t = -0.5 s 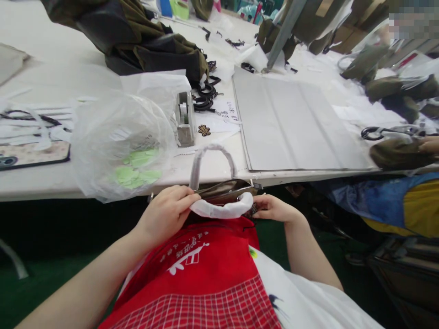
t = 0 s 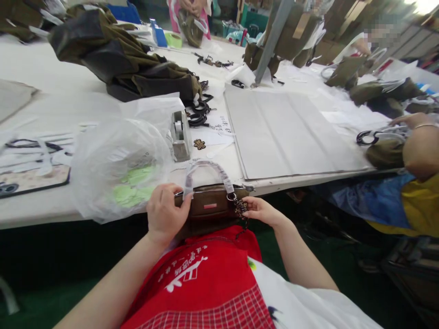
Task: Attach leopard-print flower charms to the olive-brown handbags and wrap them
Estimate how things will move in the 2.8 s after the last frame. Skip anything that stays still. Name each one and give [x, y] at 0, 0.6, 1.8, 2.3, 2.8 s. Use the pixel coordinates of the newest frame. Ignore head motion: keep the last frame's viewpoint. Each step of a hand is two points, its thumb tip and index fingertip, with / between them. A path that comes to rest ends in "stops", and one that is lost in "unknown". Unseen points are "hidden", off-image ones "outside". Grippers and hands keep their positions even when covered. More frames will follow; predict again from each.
olive-brown handbag with wrapped handles: [209, 207] [197, 205] [196, 206] [196, 204] [198, 208]
leopard-print flower charm with cord: [240, 207] [235, 209] [220, 200] stops
left hand: [191, 195]/[185, 191] [233, 209]/[234, 210] [224, 194]/[221, 196] stops
right hand: [243, 217]/[239, 205] [236, 218]/[231, 203] [231, 165]/[230, 164] [222, 165]/[223, 162] [221, 164]/[223, 163]

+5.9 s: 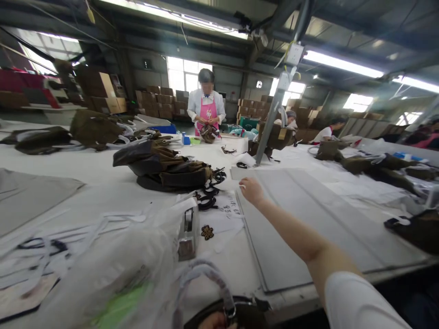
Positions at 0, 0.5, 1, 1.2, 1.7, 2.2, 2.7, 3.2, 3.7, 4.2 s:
olive-brown handbag with wrapped handles: hidden [201, 277] outside outside outside outside outside outside outside outside
small white wrapping sheet: hidden [304, 238] outside outside outside outside outside outside outside outside
right hand: [242, 186]/[239, 185] [314, 218]/[308, 214] unknown

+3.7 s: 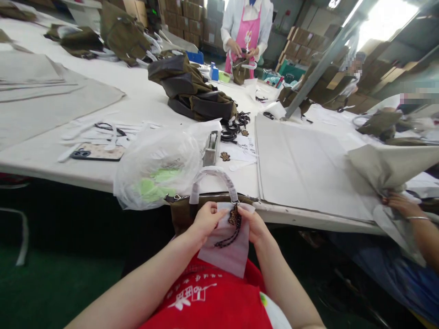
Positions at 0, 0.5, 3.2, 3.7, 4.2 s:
olive-brown handbag with wrapped handles: [202, 212] [208, 213] hidden [238, 185] [212, 208]
leopard-print flower charm with cord: [234, 217] [242, 224] hidden hidden hidden
small white wrapping sheet: [227, 241] [237, 247] hidden hidden [240, 218]
left hand: [229, 210]/[226, 205] [239, 215]/[243, 224] unknown
right hand: [238, 209]/[235, 206] [248, 221]/[245, 215] unknown

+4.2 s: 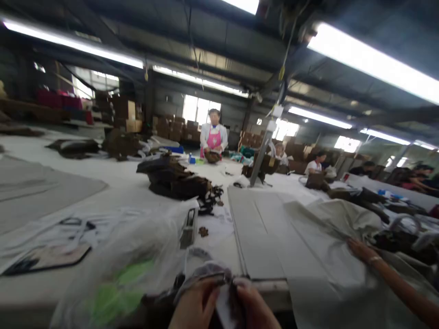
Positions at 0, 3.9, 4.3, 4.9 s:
olive-brown handbag with wrapped handles: [192, 297] [190, 315] [190, 317] [183, 311]
small white wrapping sheet: [224, 303] outside [226, 319] outside
right hand: [239, 284]/[227, 285] [222, 283]/[223, 288] [235, 278]/[238, 287] [218, 276]/[224, 283]

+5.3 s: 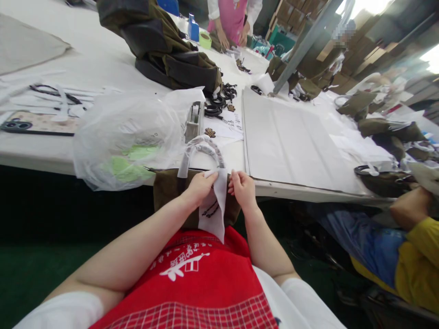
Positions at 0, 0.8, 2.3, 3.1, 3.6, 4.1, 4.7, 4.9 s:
olive-brown handbag with wrapped handles: [189, 192] [187, 191] [188, 192] [184, 180] hidden hidden [191, 194] [190, 194]
leopard-print flower charm with cord: [212, 205] [204, 207] [202, 210] hidden hidden hidden hidden [201, 209]
small white wrapping sheet: [214, 207] [206, 209] [206, 207] [213, 181] hidden hidden [207, 203] [206, 205]
piece of clear tape: hidden hidden hidden hidden [190, 126] [214, 120] [218, 173] [218, 174]
left hand: [221, 173]/[220, 179] [220, 172]/[220, 166] [223, 172]/[224, 184] [217, 173]/[215, 185] unknown
right hand: [232, 172]/[229, 181] [219, 175]/[225, 185] [216, 189]/[219, 183] [189, 118]/[192, 125] [190, 125]/[191, 131] [210, 123]/[212, 128] [218, 173]/[223, 178] [217, 174]/[222, 178]

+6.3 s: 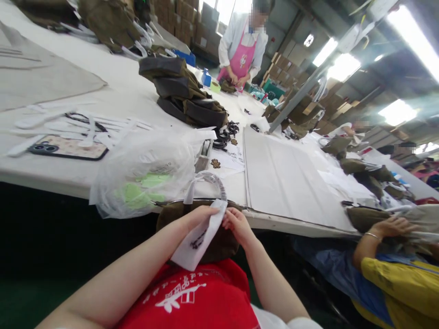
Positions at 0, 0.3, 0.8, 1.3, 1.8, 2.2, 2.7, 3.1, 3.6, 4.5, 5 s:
leopard-print flower charm with cord: [199, 239] [188, 245] hidden hidden hidden hidden hidden hidden hidden hidden hidden
small white wrapping sheet: [200, 236] [193, 241] [203, 232] [208, 223] [207, 221] [212, 218] [192, 228] [190, 227] [186, 236] [189, 234] [190, 235]
right hand: [226, 211]/[223, 215] [211, 221]/[210, 228] [209, 216]/[210, 221] [207, 215]/[206, 220] [209, 216]/[205, 218] [212, 208]/[209, 215] [205, 207]/[202, 219] [202, 211]/[201, 221] [204, 210]/[206, 211] [199, 219]/[203, 214] [202, 218]/[205, 211]

